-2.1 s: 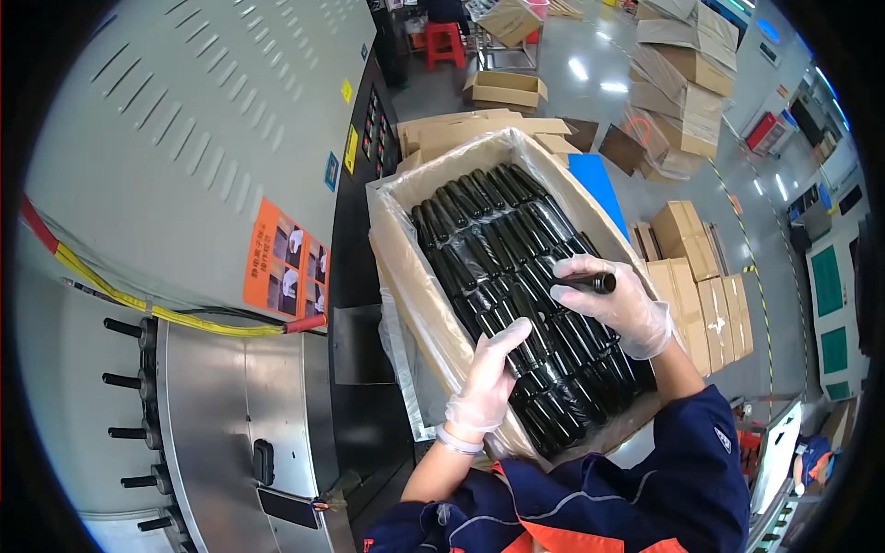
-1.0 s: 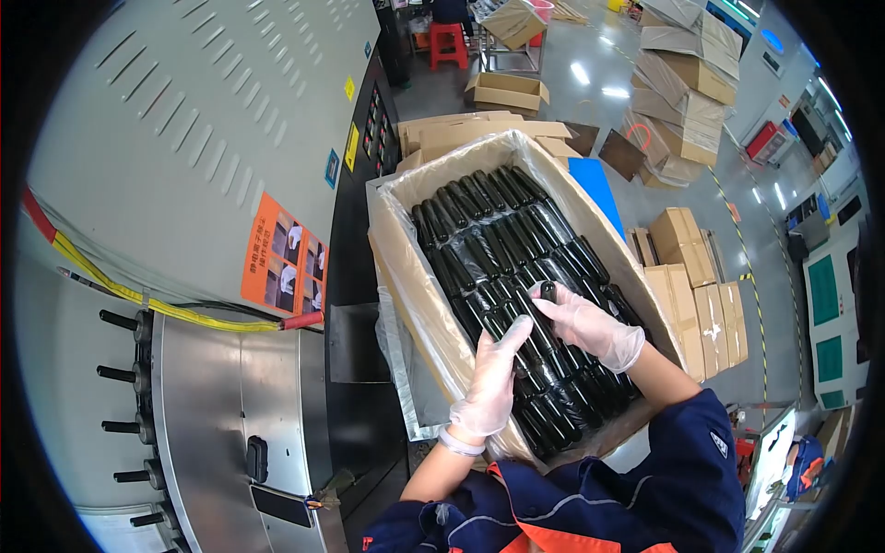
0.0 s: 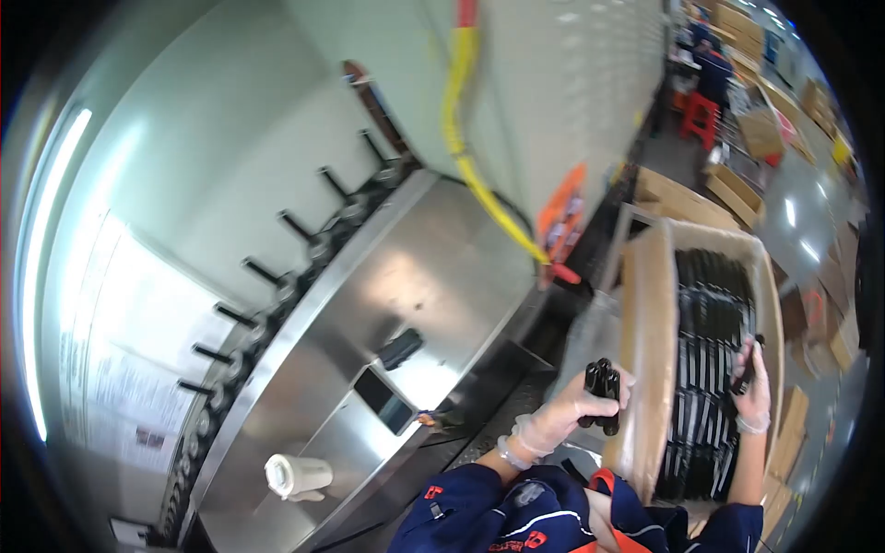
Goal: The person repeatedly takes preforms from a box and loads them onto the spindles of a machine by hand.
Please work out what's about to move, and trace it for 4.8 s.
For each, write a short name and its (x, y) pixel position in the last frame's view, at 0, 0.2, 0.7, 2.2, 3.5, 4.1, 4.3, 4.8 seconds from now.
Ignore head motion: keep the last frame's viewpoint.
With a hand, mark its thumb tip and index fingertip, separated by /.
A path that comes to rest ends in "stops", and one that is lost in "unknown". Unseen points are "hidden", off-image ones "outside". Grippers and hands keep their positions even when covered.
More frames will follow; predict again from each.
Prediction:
bunch of black preforms: (602, 394) (452, 417) (231, 504) (165, 479) hidden hidden hidden hidden
bunch of black preforms: (748, 365) (700, 330) (209, 395) (164, 421) hidden hidden hidden hidden
left hand: (617, 411)/(628, 382) (476, 434)/(479, 405) (237, 497)/(224, 488) (164, 471)/(163, 477) (228, 413)/(240, 412) (388, 402)/(402, 410) (442, 425)/(446, 439) (510, 394)/(551, 389)
right hand: (757, 344)/(749, 336) (697, 316)/(691, 300) (220, 410)/(210, 388) (173, 468)/(177, 447) outside (708, 252)/(725, 264) (698, 276)/(703, 271) (711, 270)/(712, 246)

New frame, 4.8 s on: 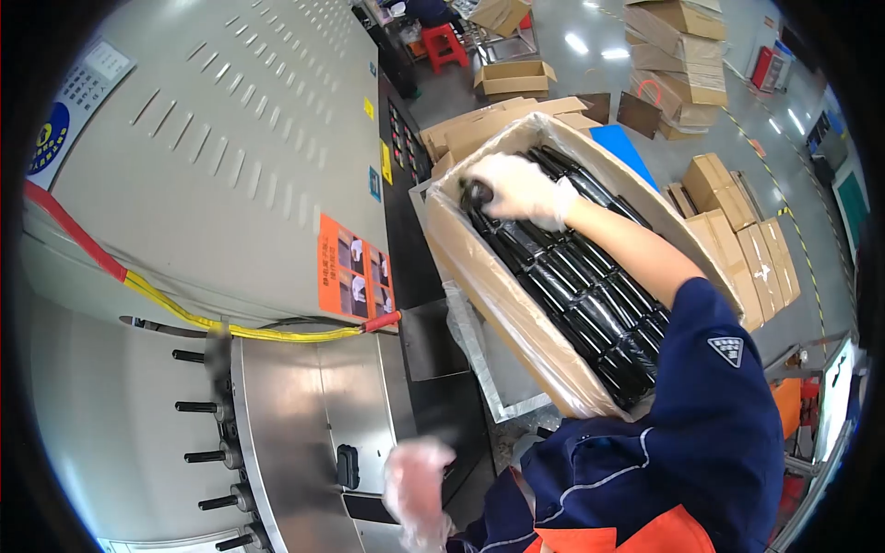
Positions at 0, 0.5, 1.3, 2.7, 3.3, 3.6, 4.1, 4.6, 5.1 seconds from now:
bunch of black preforms: (480, 194) (535, 393) (508, 416) (415, 486) (401, 493) (407, 487) (378, 521) outside outside
bunch of black preforms: hidden hidden (524, 155) (364, 486) (335, 508) (330, 512) (349, 502) (340, 467) (355, 446)
left hand: (381, 486)/(414, 453) (509, 374)/(540, 359) (508, 419)/(526, 396) (407, 505)/(416, 459) (408, 511)/(388, 478) (413, 503)/(405, 486) (375, 537)/(360, 509) outside outside
right hand: (488, 203)/(471, 183) (580, 378)/(511, 339) (529, 178)/(534, 174) (455, 493)/(423, 499) (392, 489)/(369, 456) (366, 489)/(357, 476) (369, 452)/(359, 443) (372, 447)/(352, 424) (371, 405)/(362, 404)

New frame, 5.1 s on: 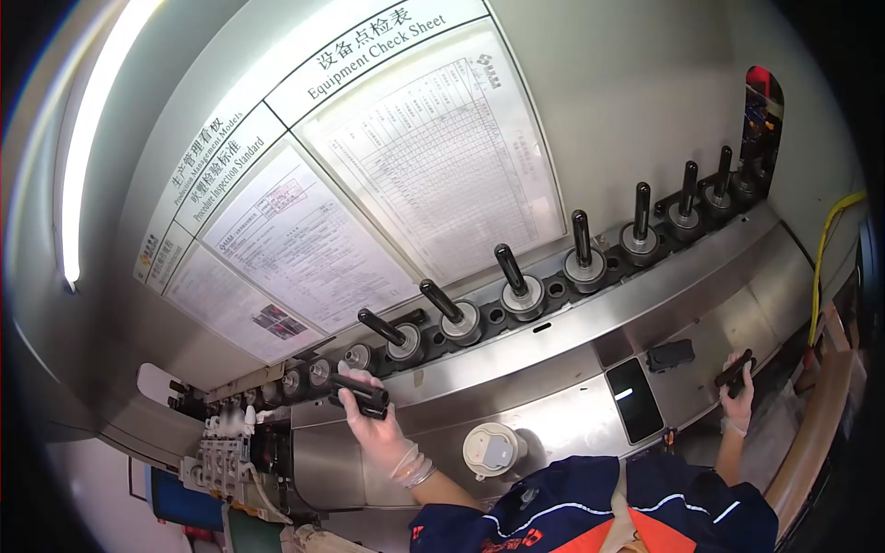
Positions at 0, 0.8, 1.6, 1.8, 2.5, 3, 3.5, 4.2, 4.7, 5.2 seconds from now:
bunch of black preforms: (361, 395) (365, 401) (358, 332) (358, 330) (324, 346) (297, 353) (303, 366) hidden hidden hidden
bunch of black preforms: (736, 373) (745, 336) (586, 254) (533, 263) (436, 288) (366, 329) (366, 329) hidden hidden hidden
left hand: (343, 391)/(344, 366) (349, 401)/(353, 370) (370, 326)/(357, 315) (373, 325)/(362, 315) (338, 333)/(336, 336) (302, 340)/(299, 343) (285, 380)/(265, 381) (768, 471)/(766, 463) (813, 460)/(806, 459) unknown
right hand: (746, 368)/(739, 356) (761, 333)/(758, 313) (580, 242)/(586, 214) (527, 271)/(534, 234) (415, 304)/(443, 279) (467, 339)/(492, 315) (626, 385)/(634, 379) unknown

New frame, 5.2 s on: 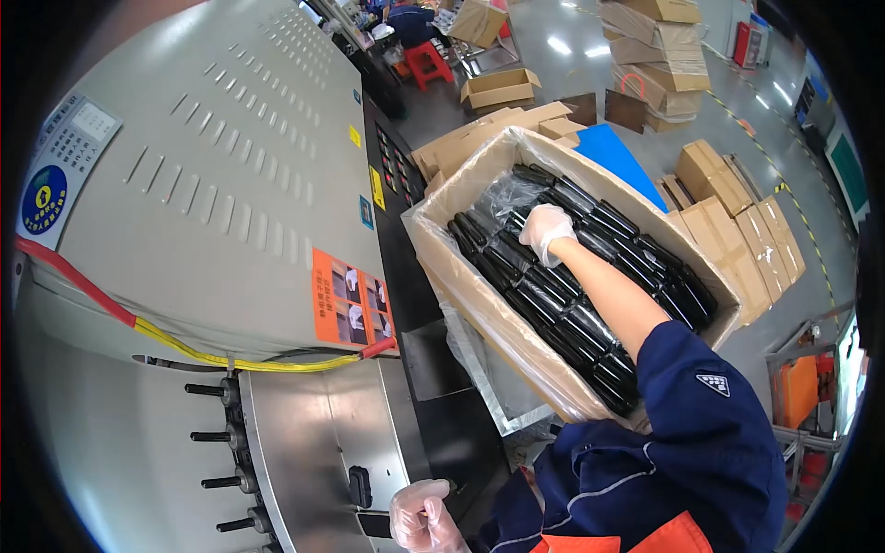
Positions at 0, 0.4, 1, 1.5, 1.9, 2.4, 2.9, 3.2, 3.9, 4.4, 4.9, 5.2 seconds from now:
bunch of black preforms: (527, 221) (492, 442) (518, 448) (517, 435) (506, 440) (511, 438) (514, 434) (516, 429) (499, 434) (479, 397) (455, 441) (418, 472)
bunch of black preforms: hidden hidden hidden hidden hidden hidden hidden (453, 240) (480, 214) (498, 356) (497, 416) (478, 438)
left hand: (431, 495)/(436, 487) (426, 426)/(479, 401) (482, 412)/(515, 412) (498, 407)/(511, 405) (488, 412)/(501, 410) (493, 411)/(503, 409) (496, 404)/(507, 403) (499, 399)/(510, 398) (481, 409)/(498, 390) (432, 368)/(470, 346) (414, 415)/(444, 408) (382, 467)/(406, 430)
right hand: (528, 238)/(538, 229) (486, 428)/(474, 420) (480, 238)/(466, 239) (455, 246)/(447, 240) (469, 229)/(454, 228) (448, 235)/(456, 237) (446, 240)/(450, 245) (445, 246)/(443, 240) (466, 204)/(464, 197) (500, 382)/(478, 358) (498, 466)/(489, 466) (447, 457)/(448, 445)

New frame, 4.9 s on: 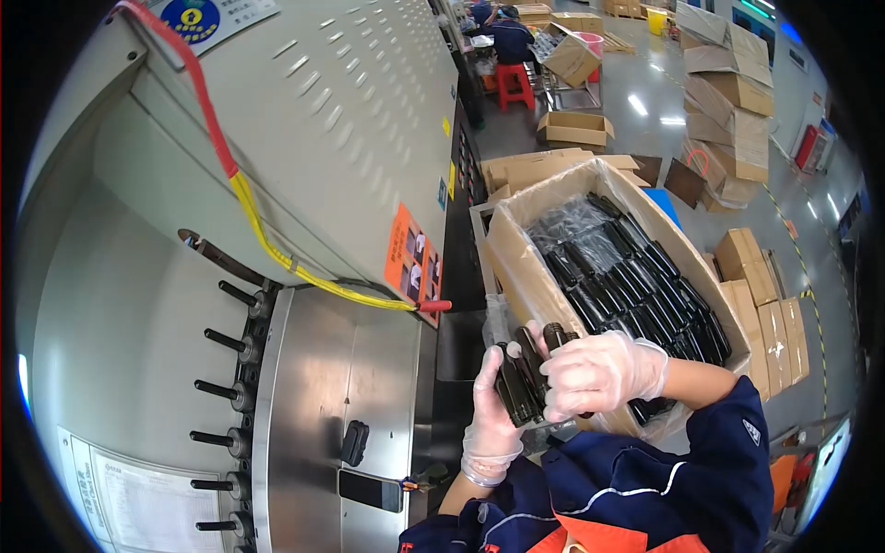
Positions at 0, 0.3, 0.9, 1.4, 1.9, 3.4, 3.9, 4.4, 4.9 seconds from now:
bunch of black preforms: (520, 382) (479, 405) outside outside hidden outside hidden hidden hidden
bunch of black preforms: (566, 362) (556, 369) (237, 531) outside outside outside outside hidden hidden
left hand: (489, 348)/(520, 347) (431, 400)/(462, 373) outside outside unknown
right hand: (559, 407)/(559, 397) (532, 376)/(539, 362) (235, 548)/(228, 545) outside outside outside outside outside outside

